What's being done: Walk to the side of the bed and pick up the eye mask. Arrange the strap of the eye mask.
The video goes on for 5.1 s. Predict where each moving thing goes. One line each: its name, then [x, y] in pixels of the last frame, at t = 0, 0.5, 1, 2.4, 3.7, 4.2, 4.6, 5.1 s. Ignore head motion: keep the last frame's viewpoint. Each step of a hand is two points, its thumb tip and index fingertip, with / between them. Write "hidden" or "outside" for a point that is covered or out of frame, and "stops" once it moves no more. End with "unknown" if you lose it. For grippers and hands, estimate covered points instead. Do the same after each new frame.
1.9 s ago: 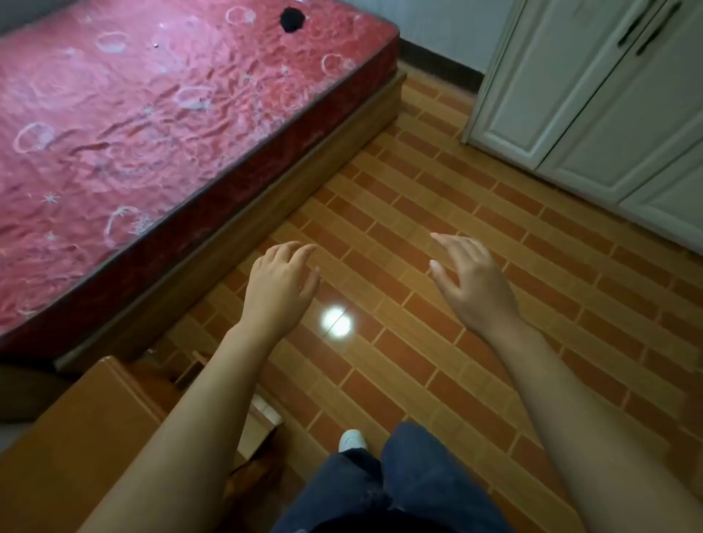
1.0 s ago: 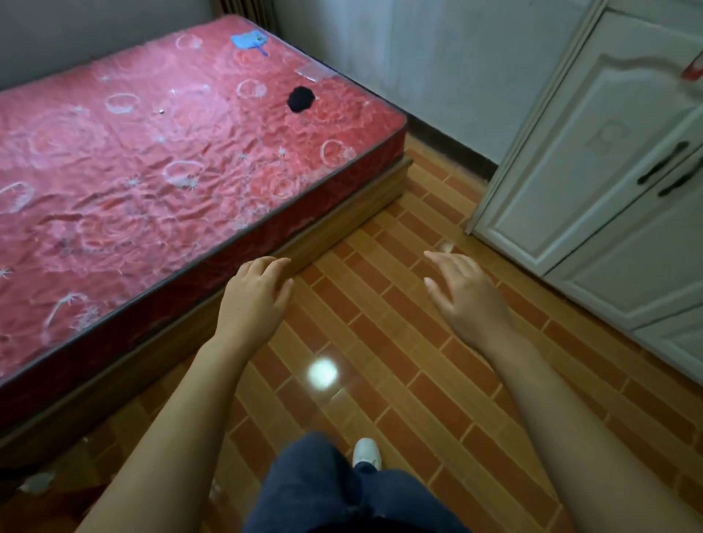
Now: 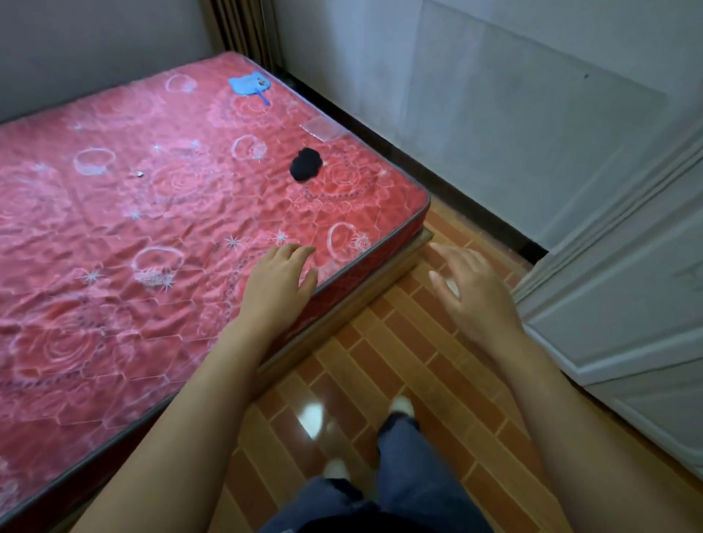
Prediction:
black eye mask: [305, 165] [305, 165] [305, 165] [305, 165] [317, 171] [338, 188] [336, 193] [342, 172]
left hand: [312, 269]/[310, 247] [333, 162]/[325, 150] [327, 128]/[316, 116] [310, 200]/[300, 192] [310, 203]/[300, 194] [317, 202]/[318, 212] [331, 201]/[330, 201] [338, 178]/[339, 175]
right hand: [431, 271]/[431, 245] [412, 145]/[407, 131] [395, 109]/[386, 99] [325, 183]/[322, 174] [322, 176]/[326, 173] [344, 191]/[348, 193] [346, 201]/[352, 191] [340, 176]/[341, 162]

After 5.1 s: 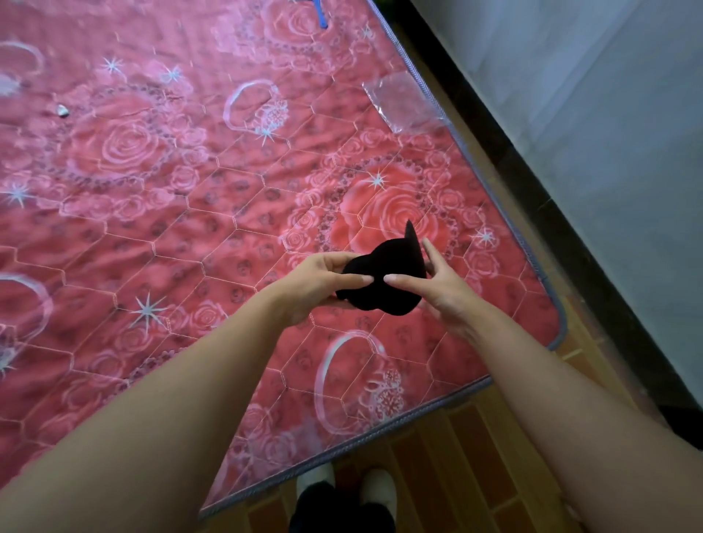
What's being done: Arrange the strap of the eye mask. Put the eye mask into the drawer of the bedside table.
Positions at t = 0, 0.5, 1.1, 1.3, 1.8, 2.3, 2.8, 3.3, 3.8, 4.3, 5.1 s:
black eye mask: [387, 274] [415, 259] [424, 254] [424, 247] [432, 239] [431, 234] [447, 188] [639, 12] hidden hidden hidden
left hand: [372, 281]/[382, 269] [393, 267]/[390, 235] [331, 238]/[337, 239] [345, 231]/[364, 241] [342, 230]/[365, 228] [317, 208]/[342, 212] [279, 189]/[306, 174] outside unknown
right hand: [379, 283]/[398, 230] [401, 266]/[408, 246] [426, 253]/[424, 246] [423, 246]/[420, 240] [429, 237]/[427, 233] [429, 233]/[428, 232] [448, 182]/[443, 181] outside unknown

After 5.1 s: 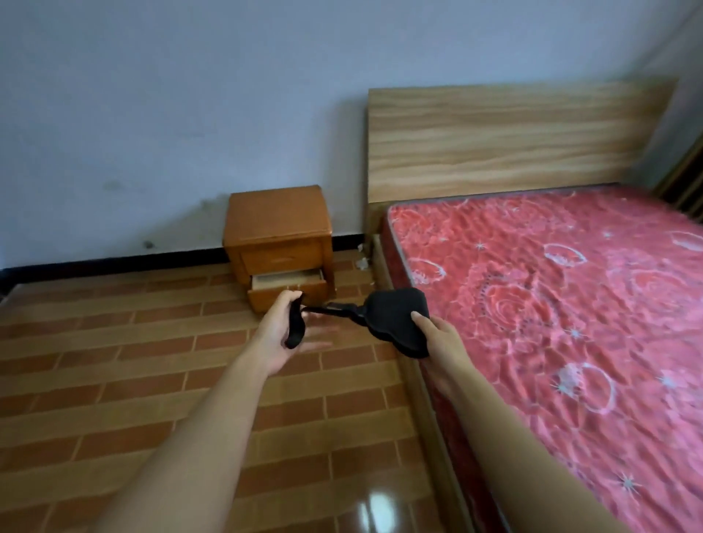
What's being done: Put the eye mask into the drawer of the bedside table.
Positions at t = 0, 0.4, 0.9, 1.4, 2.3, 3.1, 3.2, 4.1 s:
black eye mask: [393, 318] [322, 281] [311, 224] [306, 199] [295, 259] [294, 269] [293, 268] [289, 282]
left hand: [302, 292]/[325, 303] [247, 276]/[251, 279] [251, 218]/[251, 218] [259, 194]/[257, 196] [262, 257]/[261, 258] [256, 284]/[246, 292] [258, 286]/[254, 298] [261, 292]/[261, 295]
right hand: [411, 310]/[401, 316] [334, 272]/[336, 276] [321, 219]/[323, 225] [318, 199]/[317, 201] [303, 259]/[305, 261] [301, 268]/[300, 266] [301, 267]/[301, 266] [295, 278]/[300, 280]

